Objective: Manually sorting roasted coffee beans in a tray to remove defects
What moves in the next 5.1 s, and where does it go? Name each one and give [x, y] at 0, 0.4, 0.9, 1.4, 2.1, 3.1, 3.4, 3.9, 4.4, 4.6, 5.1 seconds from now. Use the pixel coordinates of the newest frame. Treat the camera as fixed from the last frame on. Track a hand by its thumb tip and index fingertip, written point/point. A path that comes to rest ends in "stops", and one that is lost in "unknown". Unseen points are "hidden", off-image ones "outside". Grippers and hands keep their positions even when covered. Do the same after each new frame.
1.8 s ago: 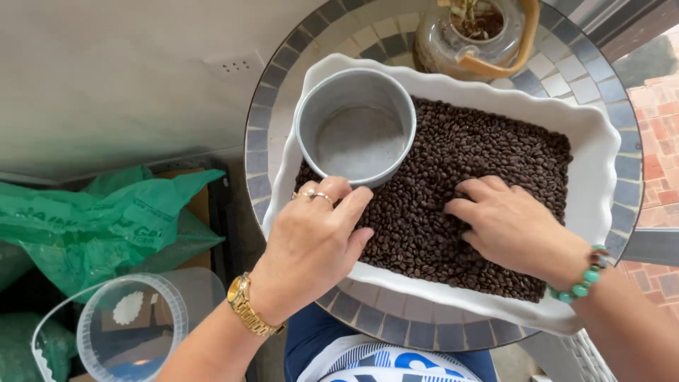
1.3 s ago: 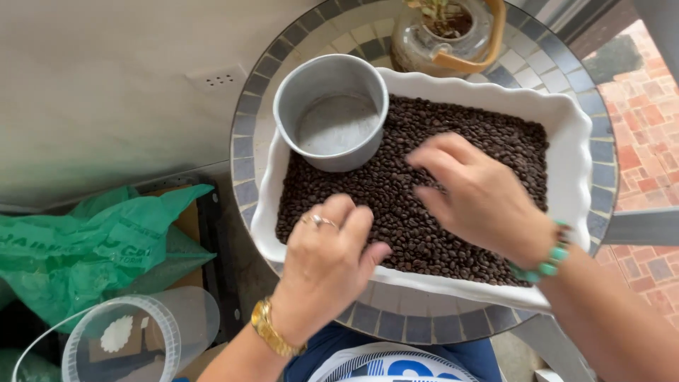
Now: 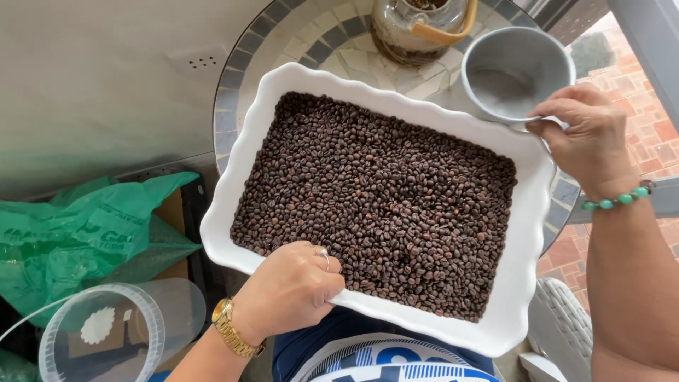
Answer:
round metal tin: [515, 76] [490, 75] stops
single dark defective coffee bean: hidden hidden hidden hidden hidden [452, 105] [447, 90] [439, 63] stops
left hand: [329, 285]/[318, 297] [333, 291]/[318, 291] [323, 192]/[313, 151] [357, 104]/[357, 130] [343, 91]/[383, 136] [339, 88]/[393, 134] [337, 86]/[399, 133] [341, 86]/[398, 132] stops
right hand: [532, 116]/[537, 114] [524, 124]/[513, 107] [445, 183]/[445, 149] [393, 207]/[394, 154] [420, 157]/[410, 139] [451, 117]/[450, 109] [497, 88]/[496, 74] [434, 174]/[428, 145] [413, 156]/[406, 143] [413, 159]/[405, 147] [477, 92]/[472, 94]

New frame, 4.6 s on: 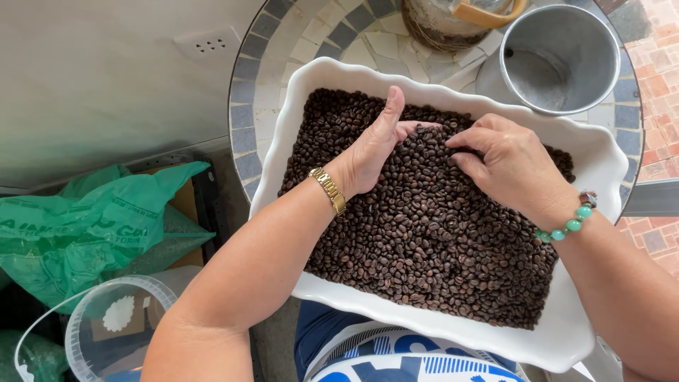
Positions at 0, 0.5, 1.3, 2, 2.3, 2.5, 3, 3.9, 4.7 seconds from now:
right hand: [458, 157]/[449, 143] [539, 79]/[532, 82] [448, 192]/[438, 177] [448, 184]/[441, 179] [465, 173]/[452, 164] [460, 180]/[447, 167] [447, 187]/[444, 181] [462, 177]/[467, 179] [464, 178]/[456, 169]

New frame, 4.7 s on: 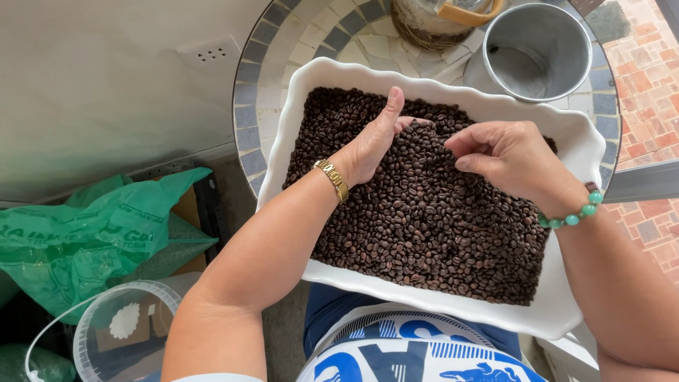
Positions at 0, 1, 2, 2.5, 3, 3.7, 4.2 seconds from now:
left hand: [394, 90]/[437, 126] [406, 78]/[443, 123] [453, 118]/[452, 117] [451, 90]/[444, 109] [430, 78]/[442, 111] [408, 70]/[453, 118] [412, 68]/[452, 124]
right hand: [457, 166]/[449, 157] [439, 171]/[439, 168] [492, 144]/[487, 130] [540, 70]/[533, 61] [482, 166]/[473, 130] [473, 172]/[464, 143] [460, 151]/[454, 142]

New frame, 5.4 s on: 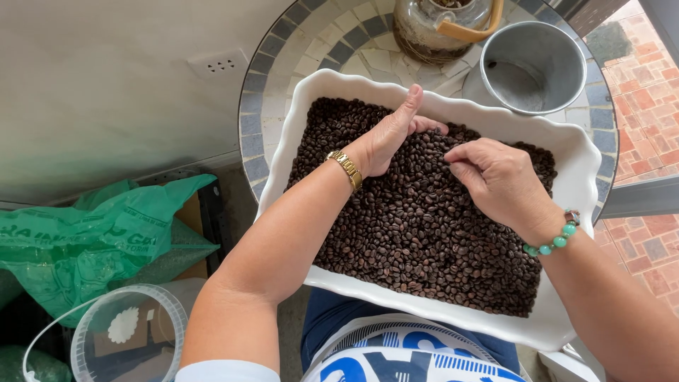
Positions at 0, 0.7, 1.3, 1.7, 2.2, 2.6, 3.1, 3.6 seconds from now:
left hand: [418, 79]/[452, 128] [415, 82]/[442, 126] [430, 102]/[392, 141] [414, 84]/[407, 117] [395, 84]/[395, 106] [400, 75]/[399, 120] [414, 90]/[403, 110] [450, 167]/[430, 138]
right hand: [456, 154]/[450, 158] [446, 171]/[442, 163] [487, 248]/[497, 172] [457, 211]/[431, 158] [510, 202]/[507, 148] [456, 218]/[458, 156] [483, 179]/[460, 152] [526, 197]/[511, 193]

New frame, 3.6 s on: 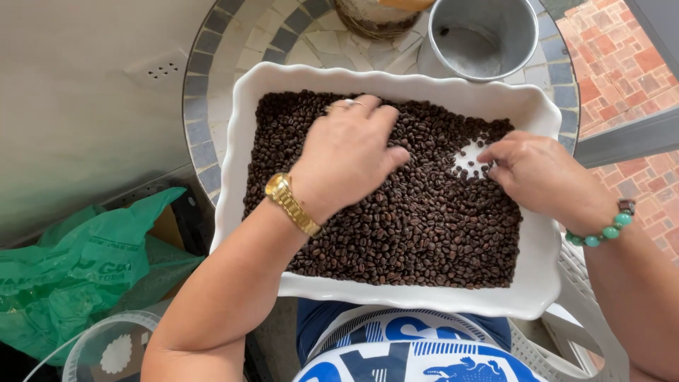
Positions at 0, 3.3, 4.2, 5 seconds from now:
white scalloped tray of coffee beans: [386, 189] [386, 189] [400, 208] [392, 198]
left hand: [410, 153]/[387, 124] [216, 375]/[223, 368] [384, 125]/[381, 79] [357, 96]/[365, 101]
right hand: [494, 169]/[480, 167] [595, 262]/[610, 245] [394, 44]/[403, 9] [407, 25]/[386, 1]

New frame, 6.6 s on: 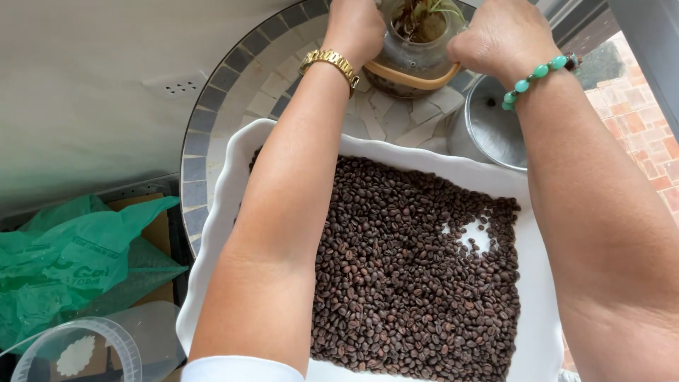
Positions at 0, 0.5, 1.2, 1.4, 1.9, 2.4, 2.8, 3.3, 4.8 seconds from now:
glass teapot planter with bamboo handle: [415, 47] [395, 36] [377, 28] [376, 28] [376, 30] [376, 55] [376, 55] [376, 55] hidden
left hand: [362, 19]/[379, 17] [353, 0]/outside outside outside [328, 19]/[329, 2] [399, 122]/[408, 109] [377, 200]/[382, 169] [373, 201]/[373, 168] [345, 155]/[376, 170]
right hand: [468, 59]/[491, 54] [440, 42]/[457, 53] [412, 40]/[436, 45] [414, 40]/[438, 45] [408, 43]/[421, 52] [480, 198]/[470, 180] [448, 201]/[423, 174] [436, 205]/[412, 181] [405, 234]/[385, 191]

